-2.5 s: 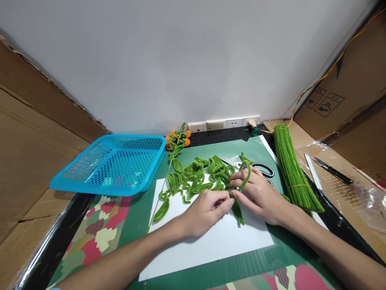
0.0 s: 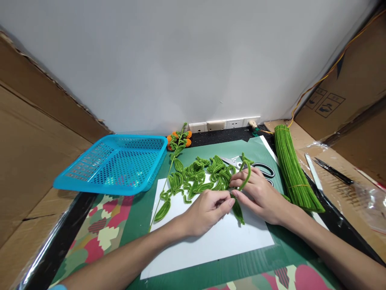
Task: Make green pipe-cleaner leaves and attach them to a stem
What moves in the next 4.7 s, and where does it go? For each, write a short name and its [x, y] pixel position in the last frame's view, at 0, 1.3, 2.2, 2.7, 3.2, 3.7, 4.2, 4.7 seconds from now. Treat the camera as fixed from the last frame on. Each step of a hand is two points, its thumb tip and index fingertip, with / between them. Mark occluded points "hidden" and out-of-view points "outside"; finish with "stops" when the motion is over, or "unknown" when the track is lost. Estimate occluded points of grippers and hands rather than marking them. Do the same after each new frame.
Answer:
left hand: [236, 199]/[223, 214] [233, 194]/[223, 210] [231, 190]/[227, 207] [233, 192]/[228, 210] [233, 192]/[225, 209] [232, 191]/[225, 207] [231, 189]/[225, 205] [231, 189]/[229, 205]
right hand: [234, 192]/[230, 191] [241, 185]/[233, 176] [242, 190]/[231, 189] [239, 200]/[219, 185] [245, 190]/[230, 179] [243, 194]/[233, 187] [244, 182]/[235, 183] [243, 183]/[235, 184]

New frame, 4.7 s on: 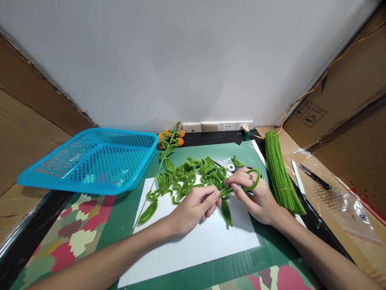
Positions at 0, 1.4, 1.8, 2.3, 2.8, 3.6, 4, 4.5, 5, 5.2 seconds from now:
left hand: [221, 191]/[219, 208] [223, 198]/[219, 214] [224, 199]/[218, 215] stops
right hand: [234, 186]/[226, 186] [232, 191]/[225, 191] [232, 191]/[224, 193] [231, 191]/[225, 193] [230, 190]/[224, 192] [230, 191]/[225, 194] stops

